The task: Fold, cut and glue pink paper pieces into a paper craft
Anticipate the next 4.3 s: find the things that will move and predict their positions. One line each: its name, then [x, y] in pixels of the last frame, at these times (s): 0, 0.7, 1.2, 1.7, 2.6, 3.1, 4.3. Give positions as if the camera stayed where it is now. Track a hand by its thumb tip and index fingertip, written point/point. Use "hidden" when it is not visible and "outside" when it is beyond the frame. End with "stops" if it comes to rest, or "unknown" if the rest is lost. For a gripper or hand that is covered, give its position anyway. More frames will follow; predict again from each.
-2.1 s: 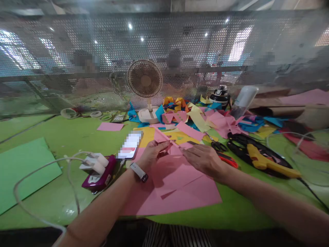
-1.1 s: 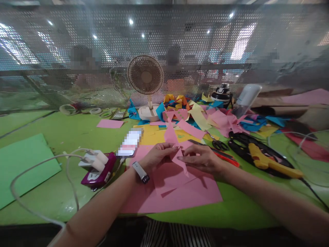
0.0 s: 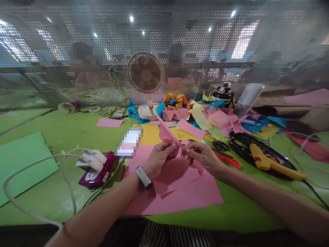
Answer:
left hand: [178, 144]/[179, 148] [181, 147]/[182, 149] [182, 147]/[185, 150] [182, 147]/[182, 154] [181, 148]/[181, 156] [179, 146]/[180, 153] [181, 146]/[181, 151]

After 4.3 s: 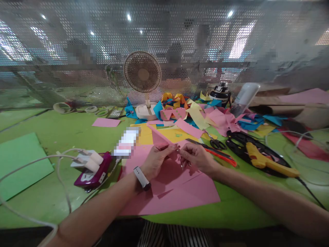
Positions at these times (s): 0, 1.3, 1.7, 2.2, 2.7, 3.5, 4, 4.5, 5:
folded pink paper piece: [168, 143] [176, 161] [179, 185] [179, 184] [179, 179] [177, 151] [177, 150] [173, 143] [174, 141]
left hand: [177, 146]/[178, 151] [180, 153]/[181, 148] [189, 162]/[182, 171] [185, 157]/[178, 166] [181, 150]/[177, 159] [170, 140]/[179, 144] [170, 138]/[177, 144] [169, 140]/[177, 146] [180, 148]/[180, 149]
right hand: [180, 151]/[181, 158] [194, 151]/[195, 151] [192, 169]/[188, 169] [189, 164]/[191, 166] [184, 156]/[188, 160] [183, 166]/[175, 164] [184, 169]/[177, 164] [181, 154]/[181, 159] [182, 154]/[185, 159]

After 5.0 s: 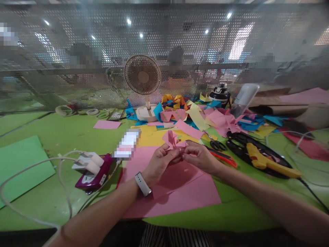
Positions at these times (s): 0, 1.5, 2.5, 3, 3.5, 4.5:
folded pink paper piece: [174, 143] [173, 142] [173, 141] [173, 142] [171, 142] [181, 137]
left hand: [180, 150]/[180, 150] [180, 149]/[180, 147] [177, 147]/[177, 139] [179, 149]/[179, 151] [180, 149]/[180, 157] [177, 148]/[178, 154]
right hand: [182, 155]/[185, 160] [181, 154]/[183, 155] [182, 149]/[179, 153] [184, 150]/[187, 154] [189, 143]/[185, 154] [184, 151]/[187, 155]

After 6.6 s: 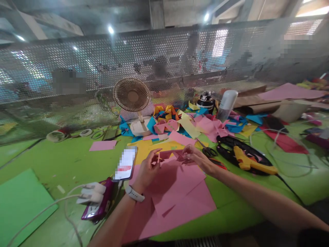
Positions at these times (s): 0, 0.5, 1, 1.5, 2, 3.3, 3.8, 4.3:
folded pink paper piece: [174, 159] [167, 159] [162, 168] [166, 179] [166, 164] [165, 165] [165, 165] [175, 169]
left hand: [163, 160]/[162, 150] [162, 160]/[162, 152] [151, 155]/[155, 152] [160, 170]/[167, 153] [161, 164]/[162, 166] [157, 167]/[157, 162] [157, 167]/[156, 162] [161, 173]/[158, 179]
right hand: [186, 155]/[185, 154] [185, 168]/[180, 164] [184, 172]/[177, 171] [168, 171]/[168, 173] [173, 163]/[172, 165] [225, 157]/[221, 156] [229, 166]/[225, 167] [245, 157]/[240, 156]

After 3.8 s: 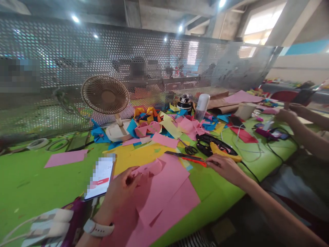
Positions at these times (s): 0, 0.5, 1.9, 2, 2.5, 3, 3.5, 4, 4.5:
folded pink paper piece: [149, 171] [161, 173] [156, 182] stops
pink paper strip: [165, 141] [165, 141] [165, 141] [165, 141] [165, 141] [165, 141] [165, 141] [170, 136] [181, 143]
orange utility knife: [194, 159] [194, 159] [191, 162] [191, 164] stops
left hand: [140, 175]/[139, 169] [146, 181]/[142, 188] [148, 184]/[144, 194] [149, 187]/[144, 196] [150, 188]/[143, 198] [150, 187]/[142, 196] [150, 186]/[145, 196] stops
right hand: [209, 162]/[206, 163] [220, 152]/[216, 152] [195, 158]/[195, 159] [192, 158]/[191, 157] [190, 158]/[189, 158] [200, 130]/[199, 132] [170, 138]/[174, 134] [169, 132]/[171, 134] [178, 131]/[180, 132]

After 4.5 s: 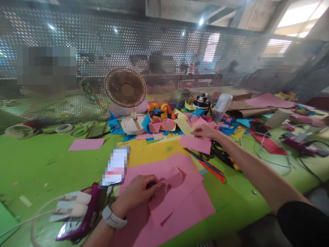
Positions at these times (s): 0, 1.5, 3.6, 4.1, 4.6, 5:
pink paper strip: [196, 143] [190, 158] [194, 164] stops
slim silver metal tool: hidden hidden hidden hidden [243, 138] [184, 221]
left hand: [163, 184]/[156, 192] [167, 196]/[159, 167] [152, 186]/[152, 162] [152, 186]/[151, 161] [158, 191]/[157, 166] [198, 240]/[202, 199]
right hand: [194, 131]/[195, 131] [199, 172]/[195, 157] [248, 144]/[242, 141] [241, 138]/[241, 141] [259, 141]/[259, 145] [212, 210]/[210, 210]

